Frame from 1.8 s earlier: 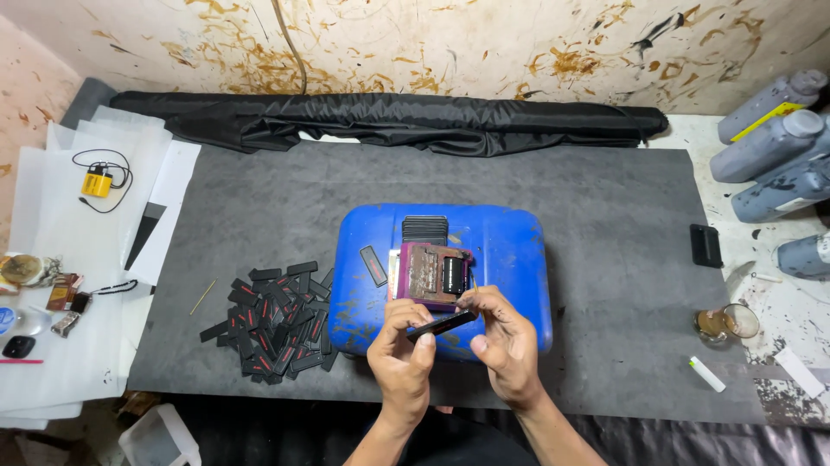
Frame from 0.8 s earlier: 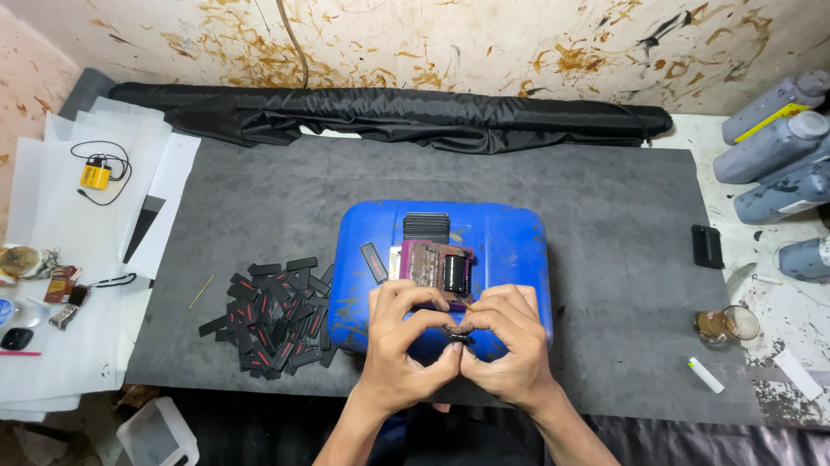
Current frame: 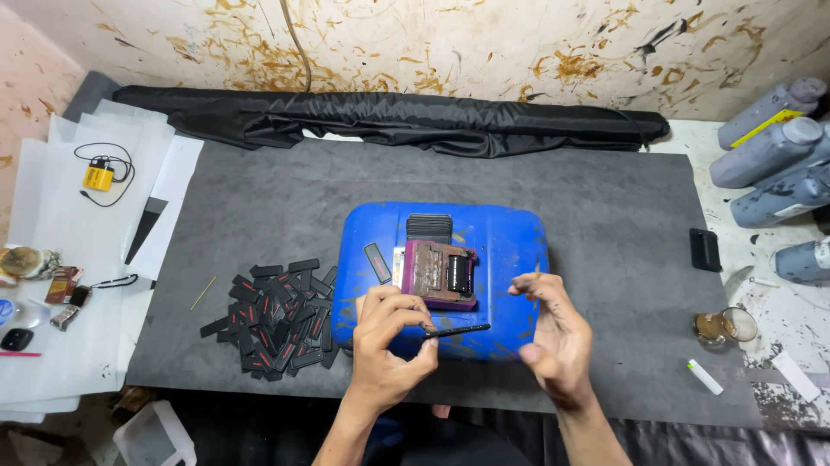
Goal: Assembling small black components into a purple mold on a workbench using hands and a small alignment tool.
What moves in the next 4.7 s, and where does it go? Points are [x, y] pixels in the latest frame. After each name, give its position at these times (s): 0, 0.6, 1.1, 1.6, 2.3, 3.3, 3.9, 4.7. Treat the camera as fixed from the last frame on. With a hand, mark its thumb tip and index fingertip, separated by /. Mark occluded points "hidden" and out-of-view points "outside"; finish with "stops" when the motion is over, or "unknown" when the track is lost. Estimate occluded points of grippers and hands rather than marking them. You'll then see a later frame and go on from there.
black rectangular tag with red lettering: [458, 330] [444, 313] [446, 315] [446, 316] [449, 310] [452, 331] [445, 360] [444, 349]
thin pointed stick tool: [536, 274] [479, 328] [468, 336] [486, 322] [489, 318] [525, 292] [453, 333] [465, 341]
right hand: [525, 349]/[521, 288] [480, 344]/[489, 332] [465, 339]/[466, 335] [483, 321]/[485, 321] [487, 317]/[487, 315] [529, 298]/[524, 292] [458, 338]/[454, 332] [472, 342]/[466, 340]

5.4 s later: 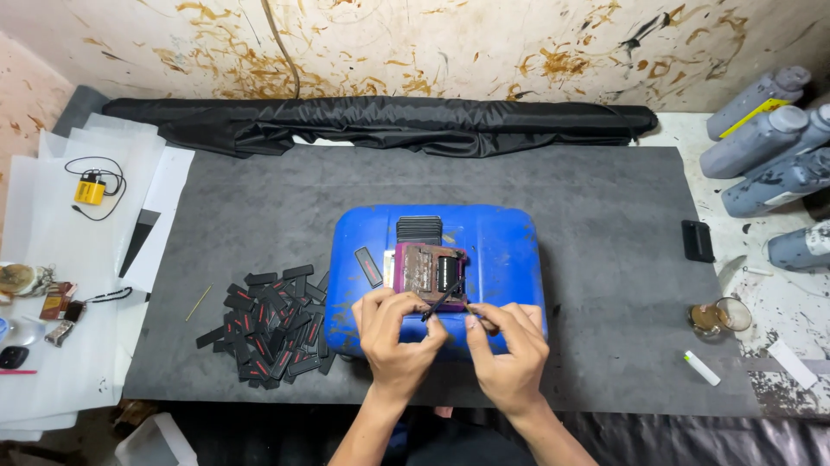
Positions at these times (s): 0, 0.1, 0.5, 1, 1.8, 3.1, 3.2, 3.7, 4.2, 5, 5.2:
black rectangular tag with red lettering: [441, 300] [443, 304] [441, 305] [439, 307] [439, 308] [440, 309] [440, 310] [437, 314] [428, 331] [405, 301] [404, 299]
thin pointed stick tool: [479, 317] [470, 320] [478, 315] [466, 325] [486, 310] [476, 324] [467, 335] [500, 296] [467, 314] [476, 307] [500, 280]
left hand: [426, 315]/[423, 310] [428, 315]/[426, 312] [423, 319]/[423, 318] [420, 321]/[420, 322] [419, 325]/[421, 324] [421, 322]/[423, 321] [421, 322]/[423, 321] [420, 330]/[418, 329] [415, 329]/[431, 331] [394, 312]/[395, 310] [384, 315]/[382, 314]
right hand: [471, 316]/[472, 309] [463, 318]/[463, 312] [471, 311]/[472, 309] [461, 322]/[460, 319] [482, 305]/[481, 302] [473, 317]/[470, 314] [460, 329]/[460, 324] [500, 299]/[498, 293] [471, 321]/[465, 313] [481, 318]/[476, 310] [500, 290]/[500, 281]

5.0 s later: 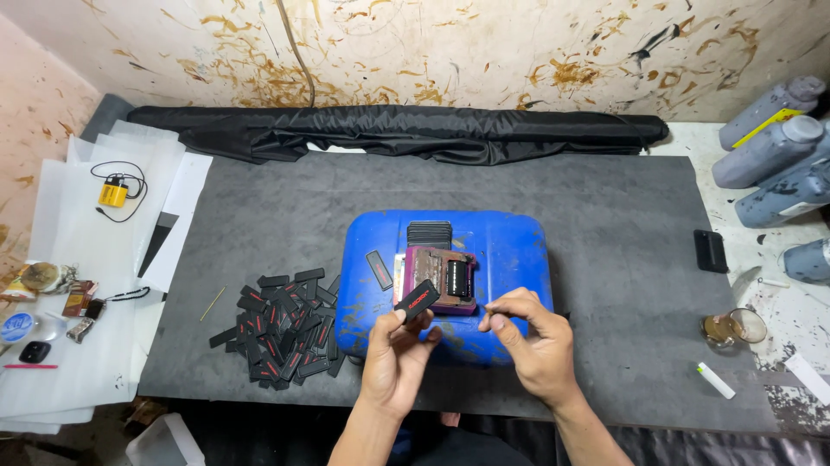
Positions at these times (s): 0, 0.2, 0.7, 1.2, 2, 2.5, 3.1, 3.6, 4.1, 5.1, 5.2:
black rectangular tag with red lettering: [416, 302] [416, 300] [435, 309] [441, 314] [512, 318] [534, 310] [511, 343] [493, 361] [516, 390] outside outside
thin pointed stick tool: [488, 308] [511, 284] [492, 270] [489, 275] [489, 275] [489, 275] [489, 275] [489, 275] [489, 275] hidden hidden
left hand: [405, 313]/[407, 310] [396, 315]/[395, 314] [412, 322]/[411, 320] [420, 325]/[417, 319] [409, 330]/[400, 290] [436, 325]/[432, 309] [491, 354]/[490, 324] [488, 362]/[490, 357] [496, 378]/[497, 378] [640, 451]/[656, 441] outside
right hand: [492, 318]/[487, 311] [511, 293]/[511, 284] [493, 275]/[491, 273] [494, 293]/[499, 261] [517, 314]/[506, 320] [537, 308]/[529, 312] [511, 347]/[506, 346] [496, 369]/[504, 367] [516, 393]/[525, 394] outside outside

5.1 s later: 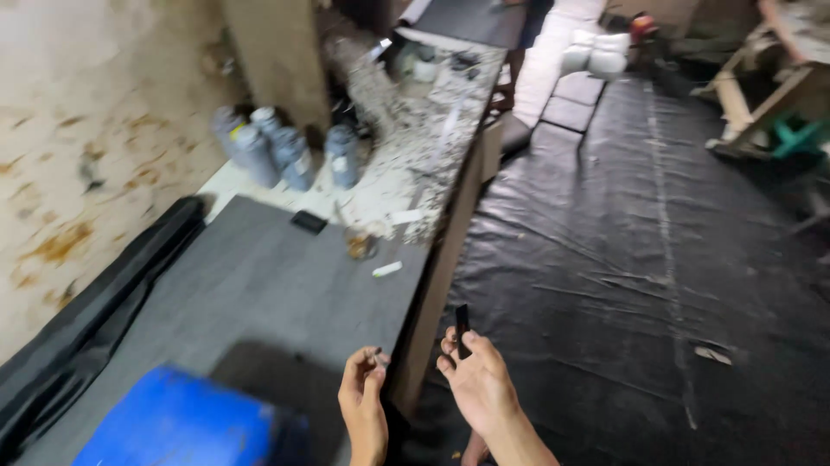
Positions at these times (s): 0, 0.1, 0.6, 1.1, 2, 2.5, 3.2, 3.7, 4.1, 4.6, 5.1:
black rectangular tag with red lettering: [463, 331] [502, 311] [739, 257] outside outside outside outside outside outside outside outside
left hand: [379, 368]/[377, 351] [425, 343]/[426, 331] [595, 279]/[601, 273] outside outside outside outside outside outside outside outside
right hand: [467, 337]/[466, 337] [504, 320]/[504, 315] [738, 265]/[748, 263] outside outside outside outside outside outside outside outside

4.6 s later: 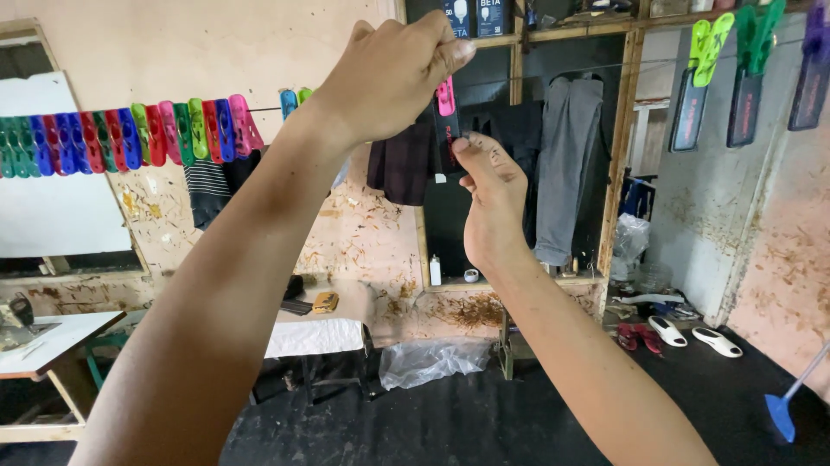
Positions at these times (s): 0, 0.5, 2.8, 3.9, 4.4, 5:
black rectangular tag with red lettering: [447, 138] [490, 137] hidden hidden hidden hidden
pink clothespin: [445, 91] [492, 85] hidden hidden hidden hidden
left hand: [468, 43]/[436, 71] [521, 39]/[484, 60] outside unknown
right hand: [459, 146]/[461, 148] [528, 243]/[510, 237] outside unknown

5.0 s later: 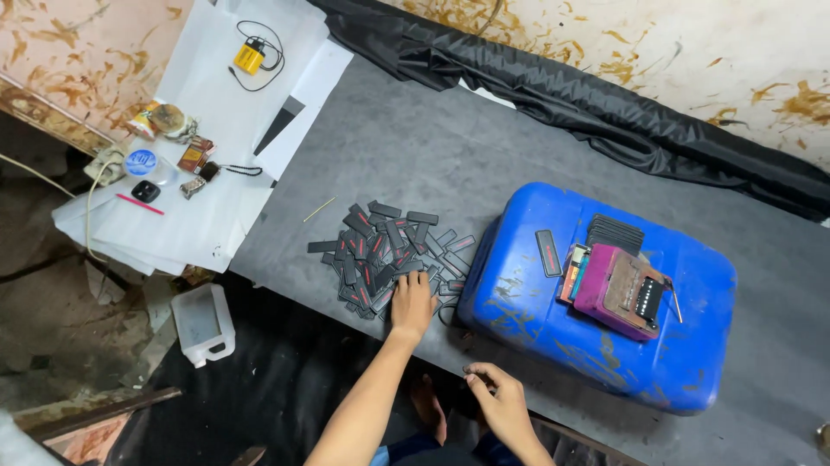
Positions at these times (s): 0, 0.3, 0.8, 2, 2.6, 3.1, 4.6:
small bunch of black tags: hidden hidden [410, 263] [450, 323] [529, 296] [549, 265] [605, 290]
black rectangular tag with red lettering: hidden hidden hidden [461, 323] [572, 328] [622, 369] [732, 326]
left hand: [434, 297]/[425, 281] [433, 296]/[423, 276] [427, 291]/[421, 272] [449, 320]/[445, 312] [526, 290]/[528, 283] [541, 257]/[526, 235] [718, 343]/[710, 334]
right hand: [471, 377]/[465, 373] [464, 368]/[457, 363] [471, 373]/[465, 368] [456, 347]/[466, 317] [571, 341]/[562, 329] [625, 380]/[628, 368] [714, 333]/[704, 327]

